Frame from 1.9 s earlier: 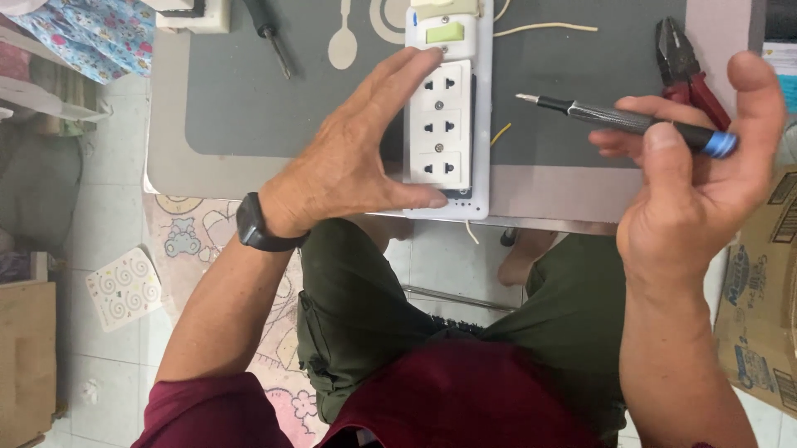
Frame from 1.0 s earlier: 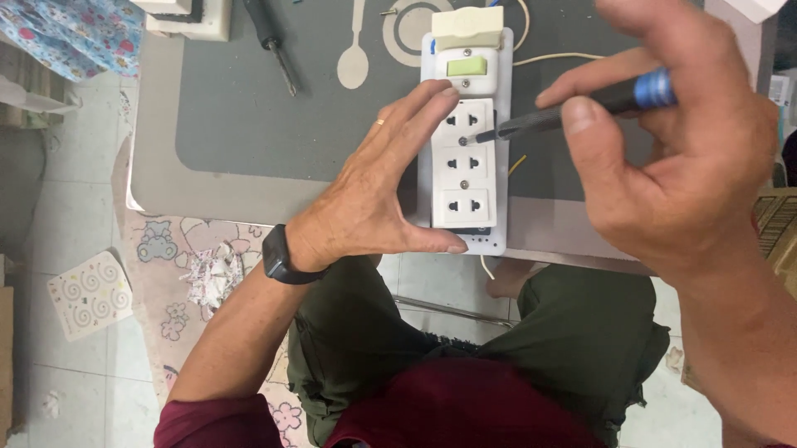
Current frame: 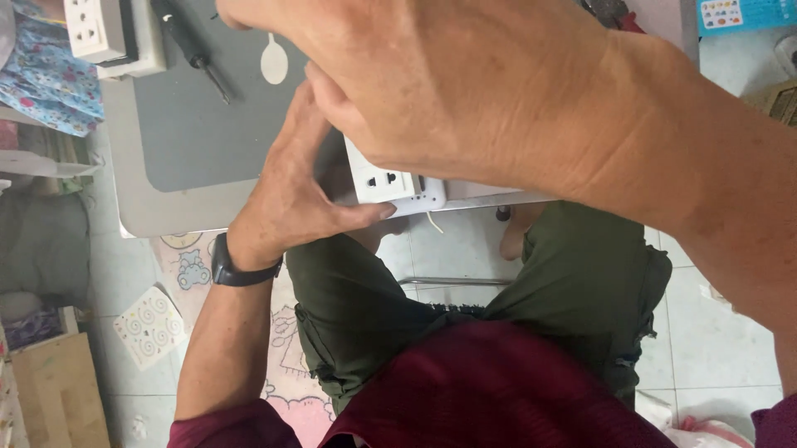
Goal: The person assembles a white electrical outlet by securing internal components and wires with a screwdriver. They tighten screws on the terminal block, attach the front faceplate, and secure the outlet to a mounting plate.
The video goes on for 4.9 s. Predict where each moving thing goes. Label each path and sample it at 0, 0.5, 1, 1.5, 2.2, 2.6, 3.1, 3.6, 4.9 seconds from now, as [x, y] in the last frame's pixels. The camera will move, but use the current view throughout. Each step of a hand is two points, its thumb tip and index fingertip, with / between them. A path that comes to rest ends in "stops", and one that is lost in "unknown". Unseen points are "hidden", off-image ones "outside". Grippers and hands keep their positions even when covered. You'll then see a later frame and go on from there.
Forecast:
white outlet and switch board: [389, 177] [390, 174] [389, 175] [397, 172] [406, 161] [397, 127] [404, 145] [408, 143] [383, 95]
left hand: [394, 203]/[360, 83] [398, 197]/[360, 72] [400, 198]/[346, 67] [408, 189]/[373, 84] [408, 191]/[396, 85] [402, 182]/[396, 49] [400, 169]/[387, 32] [404, 186]/[403, 67] [402, 189]/[366, 58]
right hand: [375, 25]/[359, 51] [384, 40]/[356, 57] [399, 43]/[357, 50] [395, 34]/[361, 44] [373, 38]/[334, 38] outside outside/[408, 15] [457, 16]/[364, 15] [394, 2]/outside

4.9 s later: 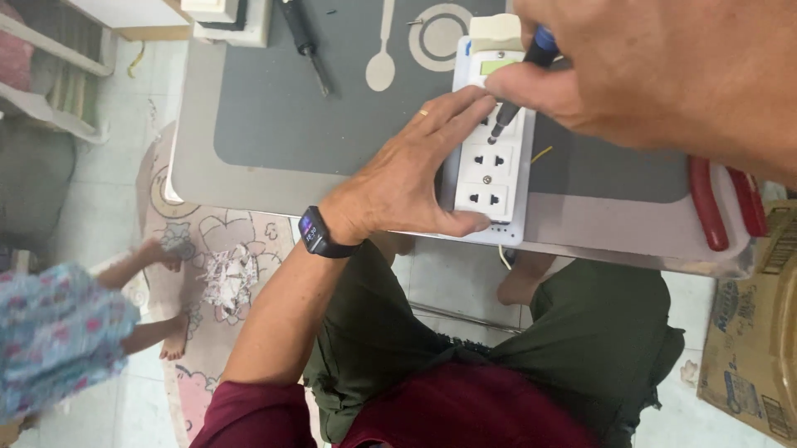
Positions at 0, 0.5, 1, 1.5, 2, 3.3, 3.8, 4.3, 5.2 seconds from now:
black screwdriver with blue cap: [523, 81] [518, 90] [509, 96] [547, 151] [518, 147] [588, 151] [586, 163] [590, 176] [496, 173]
white outlet and switch board: [493, 134] [493, 140] [490, 141] [486, 139] [484, 134] [491, 140] [492, 139] [491, 140] [481, 153]
left hand: [481, 223]/[490, 98] [482, 225]/[489, 104] [474, 224]/[481, 98] [474, 222]/[497, 121] [476, 220]/[503, 148] [481, 225]/[502, 175] [482, 226]/[503, 175] [483, 226]/[503, 178] [482, 224]/[493, 111]
right hand: [540, 59]/[556, 57] [511, 103]/[581, 69] [548, 59]/[563, 87] [543, 144]/[566, 141] [472, 160]/[537, 149] [606, 129]/[610, 132] [619, 145]/[623, 155] [619, 160]/[623, 169] [478, 125]/[546, 124]

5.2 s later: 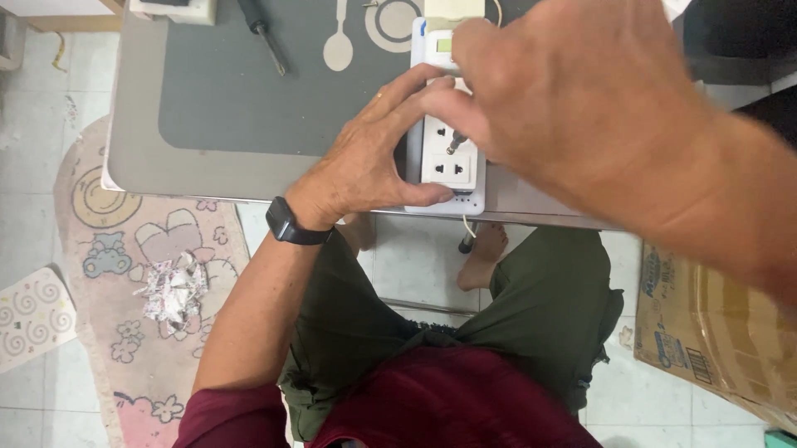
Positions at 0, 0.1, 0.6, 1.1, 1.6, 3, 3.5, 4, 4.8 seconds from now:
black screwdriver with blue cap: [461, 134] [478, 100] hidden hidden hidden [479, 61] [454, 47] [429, 33] [607, 168]
white outlet and switch board: [443, 124] [450, 110] [455, 164] [447, 203] [436, 177] [449, 113] [454, 127] [444, 135] [407, 83]
left hand: [447, 194]/[452, 84] [450, 192]/[450, 80] [447, 190]/[451, 130] [441, 176]/[431, 144] [446, 192]/[452, 104] [446, 199]/[446, 88] [438, 193]/[441, 81] [436, 195]/[430, 77] [372, 131]/[352, 56]
right hand: [443, 89]/[504, 86] [463, 120]/[502, 75] [492, 74]/[524, 97] [422, 150]/[466, 133] [454, 103]/[510, 123] [471, 61]/[481, 51] unknown

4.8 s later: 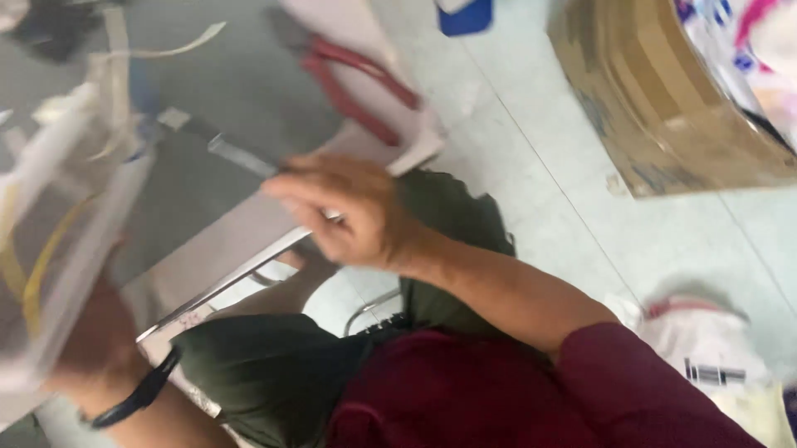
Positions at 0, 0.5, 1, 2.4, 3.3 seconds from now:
black screwdriver with blue cap: [255, 162] [725, 152] [482, 295] [264, 113] outside
white outlet and switch board: [68, 212] [162, 249] [93, 230] outside hidden
left hand: [12, 318]/[9, 227] [202, 253]/[149, 236] [164, 290]/[30, 244] outside outside
right hand: [292, 199]/[274, 188] [718, 169]/[721, 145] [473, 310]/[470, 314] [252, 135]/[254, 133] outside

